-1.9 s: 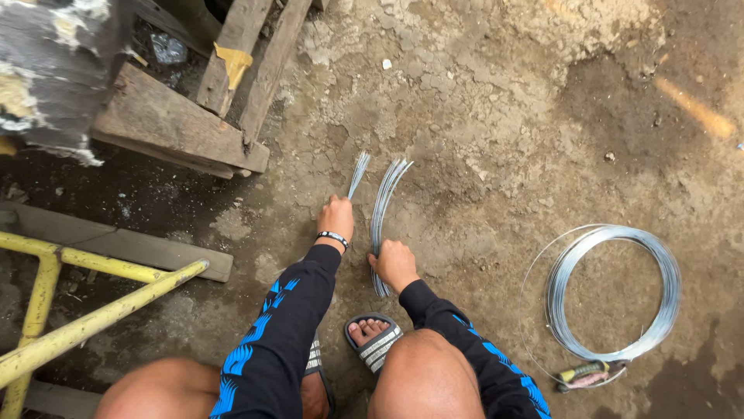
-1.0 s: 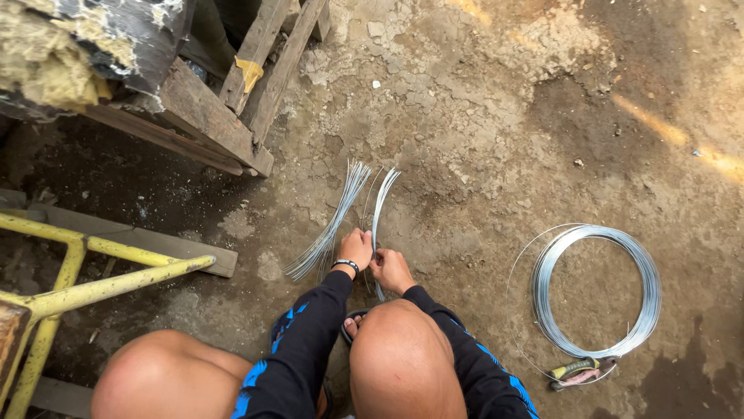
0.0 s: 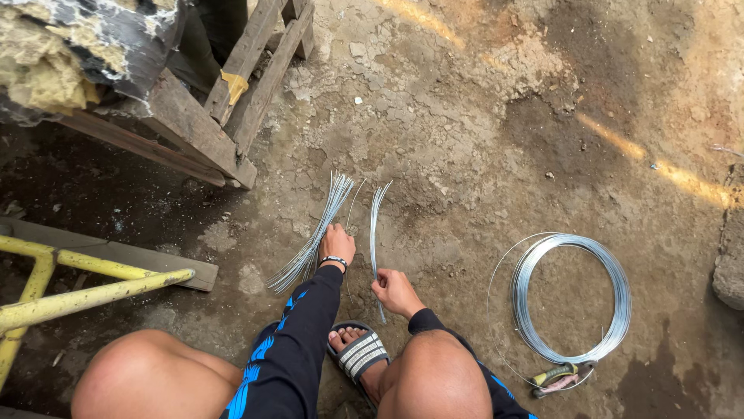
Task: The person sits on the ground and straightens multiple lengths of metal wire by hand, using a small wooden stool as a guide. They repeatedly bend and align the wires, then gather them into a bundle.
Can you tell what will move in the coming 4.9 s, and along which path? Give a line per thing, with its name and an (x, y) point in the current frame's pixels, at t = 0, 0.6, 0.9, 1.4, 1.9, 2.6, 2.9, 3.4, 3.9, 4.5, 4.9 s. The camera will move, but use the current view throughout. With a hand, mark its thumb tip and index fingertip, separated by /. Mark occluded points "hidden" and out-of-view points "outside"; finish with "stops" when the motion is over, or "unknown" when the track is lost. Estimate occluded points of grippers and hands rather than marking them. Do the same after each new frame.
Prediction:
thin bundle of cut silver wires: (374, 249) (382, 240) (381, 236) (378, 258) (390, 264) (348, 312) (340, 305) (348, 305) (361, 321) stops
left hand: (347, 235)/(340, 232) (375, 241)/(378, 239) (376, 238)/(385, 237) (376, 273)/(385, 269) (378, 329)/(388, 323) (344, 346)/(341, 358) (337, 343)/(335, 352) (338, 342)/(337, 347) (352, 350)/(345, 355) stops
right hand: (375, 282)/(383, 287) (377, 275)/(377, 273) (378, 276)/(378, 275) (398, 289)/(419, 243) (393, 213)/(383, 228) (373, 283)/(344, 247) (383, 281)/(364, 264) (383, 268)/(379, 272) (414, 272)/(411, 279) (414, 266)/(409, 265) (412, 267)/(413, 271)

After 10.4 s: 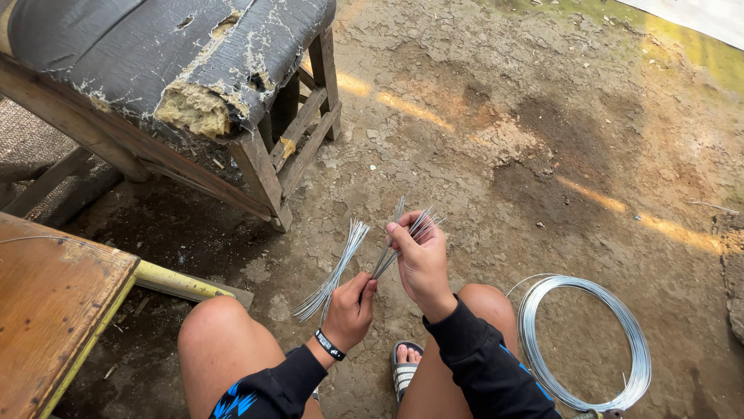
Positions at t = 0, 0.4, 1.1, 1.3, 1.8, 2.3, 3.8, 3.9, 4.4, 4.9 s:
thin bundle of cut silver wires: (385, 258) (384, 257) (382, 259) (382, 258) (382, 258) (382, 258) (379, 258) (379, 258) (375, 260) (368, 264)
left hand: (375, 280)/(371, 287) (373, 278)/(370, 288) (373, 277)/(375, 288) (373, 277)/(373, 286) (373, 277)/(373, 286) (373, 278)/(372, 286) (370, 277)/(370, 286) (370, 276)/(369, 285) (365, 273)/(373, 281) (359, 270)/(366, 281)
right hand: (394, 226)/(400, 222) (398, 224)/(401, 221) (398, 223)/(400, 221) (398, 223)/(399, 222) (399, 223)/(399, 222) (401, 224)/(402, 222) (405, 221)/(398, 222) (406, 221)/(398, 223) (413, 215)/(401, 223) (412, 215)/(398, 222)

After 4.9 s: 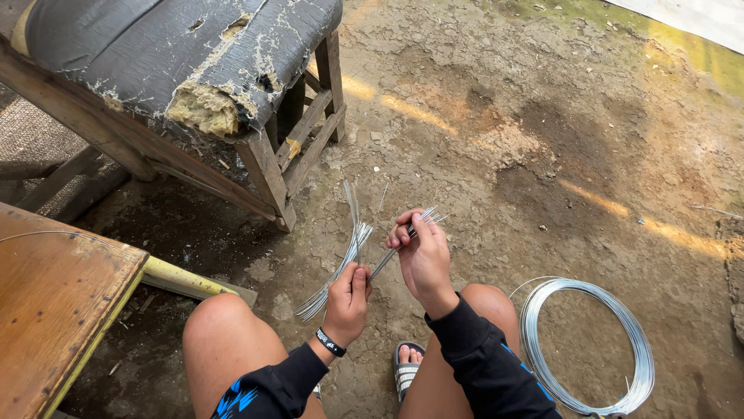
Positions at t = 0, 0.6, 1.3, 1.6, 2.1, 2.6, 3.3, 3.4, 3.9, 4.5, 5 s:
thin bundle of cut silver wires: (372, 263) (364, 262) (359, 262) stops
left hand: (363, 269)/(370, 280) (370, 270)/(363, 285) (356, 270)/(341, 285) (344, 275)/(325, 291) stops
right hand: (417, 215)/(403, 222) (414, 214)/(400, 221) (413, 231)/(404, 220) (438, 225)/(429, 222) (422, 230)/(424, 219) (420, 231)/(414, 216) (421, 227)/(423, 227) (421, 226)/(425, 225) (418, 229)/(418, 205) (418, 229)/(425, 224) (416, 229)/(414, 215)

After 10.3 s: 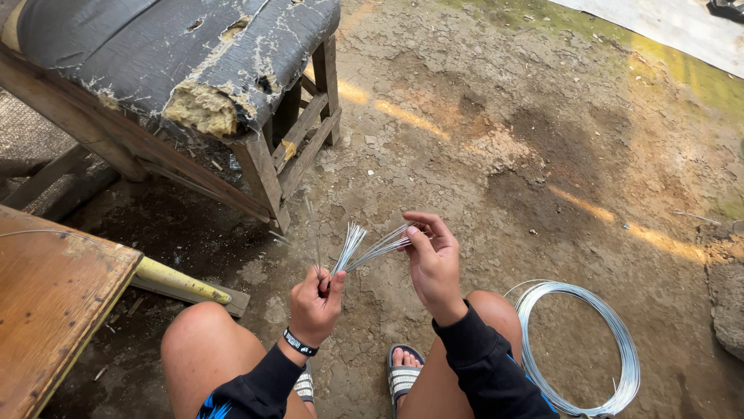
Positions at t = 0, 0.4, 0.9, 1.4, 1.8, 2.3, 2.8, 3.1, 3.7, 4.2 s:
thin bundle of cut silver wires: (360, 258) (353, 259) (352, 260) (290, 236) (298, 229) (307, 230) (310, 237) (309, 244) (311, 233) (315, 238)
small bunch of cut silver wires: hidden hidden hidden (386, 256) (376, 257) (366, 258) (356, 260) (367, 266) (361, 253) hidden
left hand: (343, 273)/(325, 289) (349, 267)/(332, 279) (348, 265)/(338, 272) (294, 261)/(301, 279) (301, 260)/(303, 269) (308, 264)/(303, 280) (313, 266)/(311, 278) (314, 271)/(312, 284) (312, 266)/(307, 284) (309, 260)/(317, 274)
right hand: (412, 230)/(408, 218) (384, 242)/(381, 216) (358, 259)/(345, 260) (383, 249)/(380, 258) (330, 267)/(331, 269) (342, 258)/(343, 261) (346, 262)/(342, 261) (362, 269)/(358, 267) (347, 259)/(351, 264) (331, 208)/(323, 216)

